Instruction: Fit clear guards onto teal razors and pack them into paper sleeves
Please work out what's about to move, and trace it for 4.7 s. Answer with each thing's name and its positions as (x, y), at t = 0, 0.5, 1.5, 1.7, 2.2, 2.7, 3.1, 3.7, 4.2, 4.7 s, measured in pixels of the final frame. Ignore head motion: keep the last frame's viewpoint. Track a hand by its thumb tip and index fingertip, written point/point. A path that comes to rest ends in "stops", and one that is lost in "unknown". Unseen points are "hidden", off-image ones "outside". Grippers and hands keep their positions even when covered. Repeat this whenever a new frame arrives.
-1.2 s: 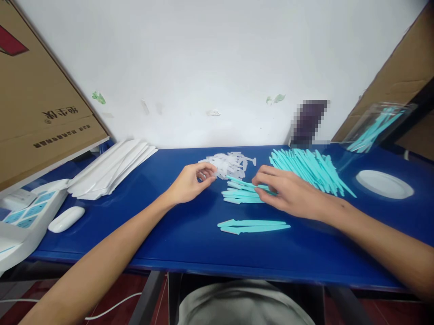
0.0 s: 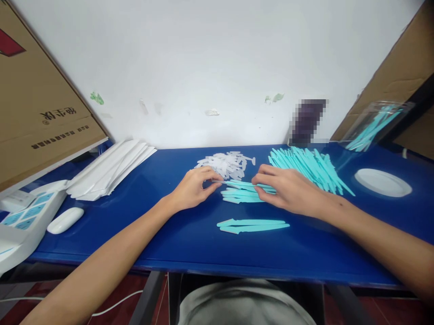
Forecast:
teal razor: (252, 222) (252, 222) (253, 211) (251, 201) (250, 184) (251, 182) (253, 189) hidden hidden hidden
teal razor: (255, 228) (255, 228) (255, 228) (255, 228) (255, 228) (255, 228) (255, 228) (256, 231) (247, 196) (249, 186)
clear razor guard: hidden hidden (207, 171) (217, 175) (221, 181) (225, 182) (230, 189) hidden hidden hidden
clear razor guard: hidden hidden hidden hidden hidden hidden hidden (208, 181) (208, 188) (217, 188)
left hand: (220, 184)/(223, 183) (233, 194)/(237, 191) (207, 176)/(212, 171) (217, 177)/(218, 174) (219, 181)/(217, 182) (220, 184)/(223, 183) (231, 194)/(235, 191) (205, 183)/(209, 180) (203, 190)/(203, 192) (210, 190)/(210, 192)
right hand: (258, 187)/(256, 189) (253, 192)/(253, 196) (265, 212)/(264, 214) (259, 201)/(260, 206) (258, 183)/(259, 187) (260, 180)/(260, 184) (257, 185)/(257, 189) (265, 232)/(264, 230) (254, 197)/(255, 202) (256, 184)/(255, 186)

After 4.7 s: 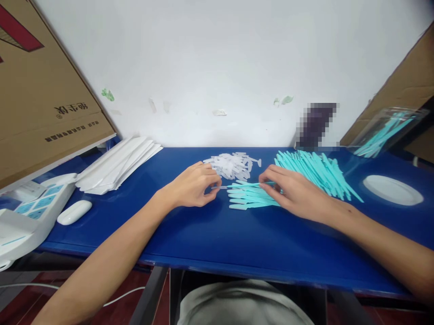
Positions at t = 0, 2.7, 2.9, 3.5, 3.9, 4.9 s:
bunch of guarded teal razors: (255, 197) (269, 174) (254, 176) (260, 164) (227, 134) hidden
white paper sleeve: hidden (95, 123) (131, 121) (200, 167) (188, 172) (359, 162)
left hand: (215, 189)/(216, 191) (104, 114)/(96, 107) (107, 99)/(147, 111) (200, 153)/(200, 153) (202, 158)/(206, 148) (265, 174)/(288, 196)
right hand: (263, 185)/(261, 187) (247, 185)/(263, 192) (238, 184)/(260, 191) (272, 162)/(269, 161) (218, 116)/(225, 119) unknown

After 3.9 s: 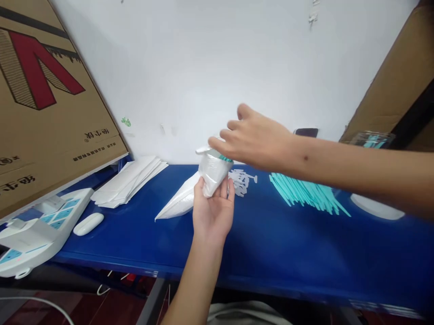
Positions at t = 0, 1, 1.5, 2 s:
white paper sleeve: (193, 188) (338, 180) (416, 175) (409, 209)
stack of white paper sleeves: (129, 181) (129, 181) (137, 178) (135, 180)
left hand: (205, 176)/(208, 168) (251, 190)/(272, 207) (162, 161)/(157, 159) (155, 165)/(147, 164)

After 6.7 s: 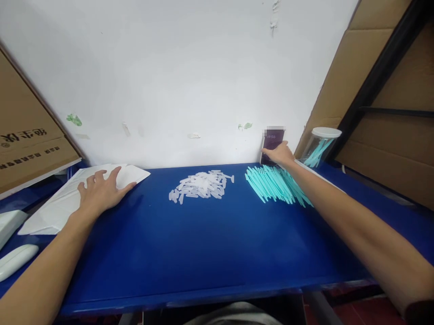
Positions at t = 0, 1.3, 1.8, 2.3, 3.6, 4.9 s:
right hand: (260, 150)/(279, 144) (265, 166)/(268, 169) (255, 151)/(277, 140) (262, 154)/(270, 153) (259, 139)/(278, 128) (251, 188)/(259, 195)

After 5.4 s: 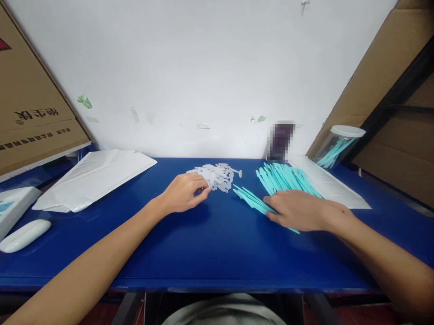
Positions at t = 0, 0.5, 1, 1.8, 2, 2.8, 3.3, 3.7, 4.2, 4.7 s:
bunch of unguarded teal razors: (263, 207) (227, 226) (225, 224) (227, 225) (227, 224) (229, 224) (226, 223) stops
left hand: (209, 188)/(203, 196) (199, 187)/(197, 196) (211, 208)/(213, 204) (218, 218)/(223, 213) (219, 218)/(223, 212) (216, 223)/(228, 206) (212, 212)/(219, 200) (212, 224)/(222, 205) (210, 229)/(221, 202) (192, 236)/(208, 194)
right hand: (270, 214)/(278, 218) (237, 237)/(248, 233) (236, 223)/(244, 220) (236, 235)/(234, 234) (236, 230)/(234, 230) (241, 242)/(234, 242) (241, 235)/(239, 241) (243, 238)/(243, 242) (238, 228)/(234, 231) (238, 232)/(237, 237)

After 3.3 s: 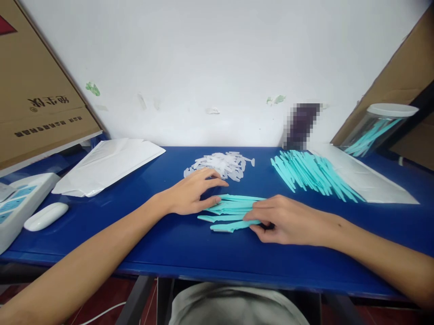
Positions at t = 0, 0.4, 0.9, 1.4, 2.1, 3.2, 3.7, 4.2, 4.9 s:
left hand: (222, 201)/(229, 188) (222, 213)/(233, 194) (219, 218)/(231, 190) (200, 224)/(217, 182) (214, 211)/(223, 182) (220, 207)/(226, 190) (220, 205)/(227, 187) (220, 200)/(227, 186) (216, 189)/(228, 187)
right hand: (254, 226)/(251, 232) (255, 229)/(255, 234) (250, 218)/(245, 221) (251, 222)/(249, 227) (251, 229)/(240, 227) (246, 220)/(239, 214) (246, 215)/(238, 207) (246, 215)/(240, 213) (248, 205)/(240, 194)

